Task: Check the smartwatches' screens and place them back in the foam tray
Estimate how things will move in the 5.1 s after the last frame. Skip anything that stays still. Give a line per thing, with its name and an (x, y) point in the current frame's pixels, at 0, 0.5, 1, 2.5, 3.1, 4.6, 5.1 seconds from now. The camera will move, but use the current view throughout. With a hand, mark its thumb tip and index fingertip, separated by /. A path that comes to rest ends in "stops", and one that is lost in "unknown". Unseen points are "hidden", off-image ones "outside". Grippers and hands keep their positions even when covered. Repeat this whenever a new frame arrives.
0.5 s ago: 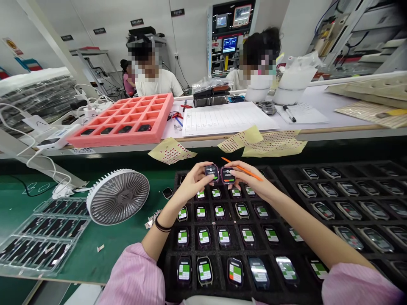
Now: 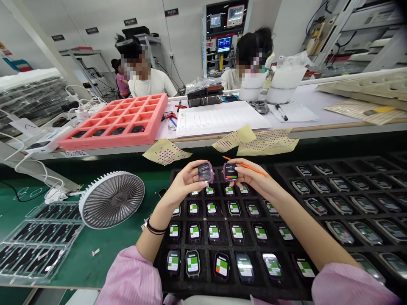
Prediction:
orange stick tool: (246, 166) (241, 169) (244, 169) (241, 172) stops
purple smartwatch body: (205, 173) (209, 170) (214, 173) (214, 181) (215, 177) (211, 179) (214, 176)
left hand: (209, 184)/(207, 162) (214, 172)/(211, 164) (215, 172)/(214, 166) (214, 172)/(216, 174) (218, 177)/(215, 172) (219, 177)/(213, 174) (218, 178)/(215, 171)
right hand: (235, 168)/(227, 164) (228, 178)/(224, 167) (231, 173)/(228, 168) (228, 175)/(226, 173) (226, 182)/(226, 172) (226, 177)/(228, 174) (229, 180)/(225, 171)

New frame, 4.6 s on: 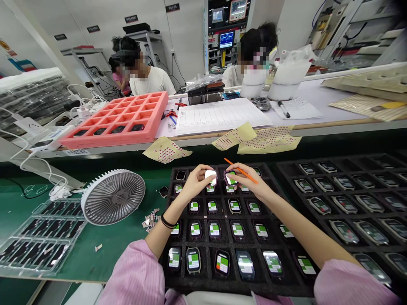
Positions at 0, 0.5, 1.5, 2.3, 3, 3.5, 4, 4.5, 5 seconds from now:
orange stick tool: (241, 170) (239, 170) (240, 170) (239, 171) (239, 172) (243, 181) (237, 179) (282, 187) (286, 199)
purple smartwatch body: (211, 177) (213, 174) (210, 176) (208, 178) (217, 178) (221, 187) (223, 189) (219, 184) (220, 185)
purple smartwatch body: (231, 178) (226, 174) (229, 178) (229, 180) (228, 178) (228, 185) (230, 187) (226, 183) (227, 183)
left hand: (218, 175)/(212, 172) (217, 176)/(214, 169) (217, 173)/(213, 172) (215, 169)/(211, 172) (224, 189)/(221, 171) (224, 194)/(230, 176) (228, 198)/(232, 179) (225, 193)/(226, 173) (225, 194)/(226, 173)
right hand: (226, 175)/(227, 173) (228, 179)/(225, 169) (226, 176)/(226, 173) (225, 174)/(225, 175) (227, 172)/(223, 173) (227, 188)/(220, 176) (226, 194)/(220, 179) (278, 184)/(246, 171) (277, 190)/(248, 201)

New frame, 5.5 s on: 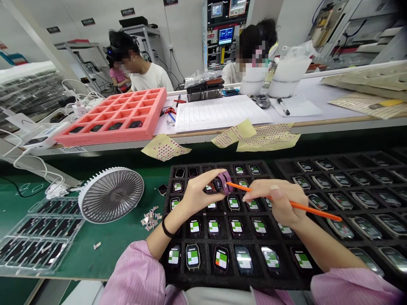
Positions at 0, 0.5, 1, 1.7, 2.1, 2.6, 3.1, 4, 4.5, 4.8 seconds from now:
orange stick tool: (284, 201) (275, 196) (239, 172) (246, 168) (247, 168) (249, 162) (261, 163) (246, 164) (244, 165) (245, 168)
purple smartwatch body: (219, 183) (218, 182) (218, 179) (209, 170) (202, 161) (212, 164) (207, 169) hidden hidden hidden
purple smartwatch body: (227, 180) (225, 179) (226, 176) (228, 172) (230, 170) (224, 171) (224, 171) (224, 171) hidden hidden
purple smartwatch body: (240, 170) (240, 170) (240, 170) (240, 170) (240, 170) (240, 170) (242, 169) (221, 172) (212, 174) (216, 179)
beige smartwatch body: (255, 169) (255, 169) (255, 169) hidden hidden hidden (253, 167) (237, 168) (233, 169) (233, 172)
left hand: (222, 192)/(227, 172) (222, 190)/(225, 170) (226, 189)/(223, 166) (219, 180)/(211, 162) (204, 167)/(202, 157) (215, 167)/(217, 165) (239, 176)/(238, 168) (220, 174)/(220, 167) (219, 185)/(217, 171) (222, 190)/(220, 178)
right hand: (272, 190)/(245, 201) (265, 186)/(242, 198) (222, 178)/(238, 178) (230, 174)/(245, 176) (229, 171)/(247, 174) (237, 160)/(242, 164) (253, 161)/(252, 161) (238, 175)/(232, 162) (232, 180)/(228, 165) (231, 181)/(229, 167)

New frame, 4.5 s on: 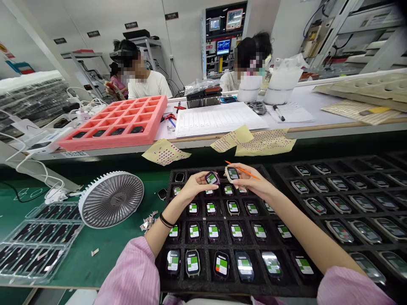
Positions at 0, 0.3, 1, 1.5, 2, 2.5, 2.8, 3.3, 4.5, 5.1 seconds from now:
orange stick tool: (242, 169) (244, 173) (240, 176) stops
beige smartwatch body: (232, 174) (232, 176) (227, 180) stops
left hand: (219, 189)/(217, 175) (222, 194)/(219, 183) (216, 177)/(218, 173) (217, 178)/(218, 171) (215, 178)/(217, 170) (214, 181)/(217, 168) (217, 181)/(216, 167) (215, 179)/(216, 169) (216, 180)/(219, 171) (217, 184)/(216, 168)

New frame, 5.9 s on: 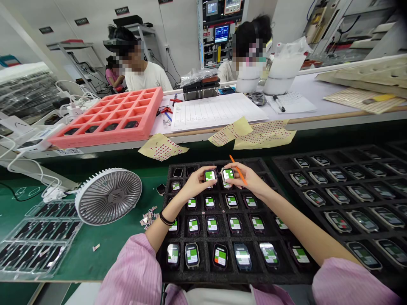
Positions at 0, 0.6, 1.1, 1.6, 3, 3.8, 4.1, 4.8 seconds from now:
orange stick tool: (238, 169) (237, 171) (237, 171) (241, 169) (238, 172) (234, 175) (237, 181) (247, 173)
purple smartwatch body: (210, 175) (212, 177) (211, 174) (211, 177) (207, 172) (216, 181) (218, 184) (216, 181)
left hand: (218, 182)/(217, 169) (219, 183)/(220, 170) (215, 179)/(216, 165) (217, 177)/(219, 170) (214, 183)/(211, 163) (217, 187)/(221, 173) (221, 190)/(226, 174) (222, 189)/(223, 171)
right hand: (225, 181)/(225, 169) (223, 182)/(224, 171) (226, 177)/(222, 167) (227, 171)/(227, 170) (226, 178)/(221, 168) (221, 185)/(215, 169) (225, 186)/(219, 178) (234, 167)/(222, 163)

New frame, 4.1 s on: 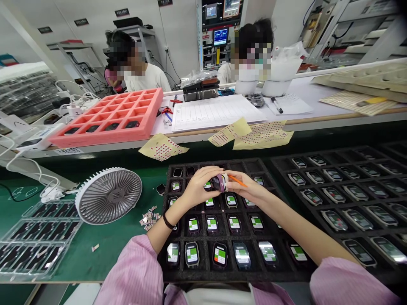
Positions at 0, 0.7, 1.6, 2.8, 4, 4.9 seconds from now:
orange stick tool: (237, 180) (247, 172) (273, 184) (302, 174) (362, 193) (341, 190)
purple smartwatch body: (218, 183) (216, 180) (219, 184) (224, 162) hidden (240, 166)
beige smartwatch body: (225, 180) (223, 179) (226, 182) (230, 161) (256, 164) (254, 167)
left hand: (221, 189)/(226, 173) (222, 188)/(223, 171) (224, 192)/(225, 175) (228, 170)/(228, 158) (256, 165)/(254, 164) (246, 170)/(242, 168)
right hand: (225, 185)/(219, 177) (233, 167)/(222, 163) (263, 175)/(242, 186) (294, 162)/(264, 171) (361, 178)/(315, 181) (332, 178)/(300, 183)

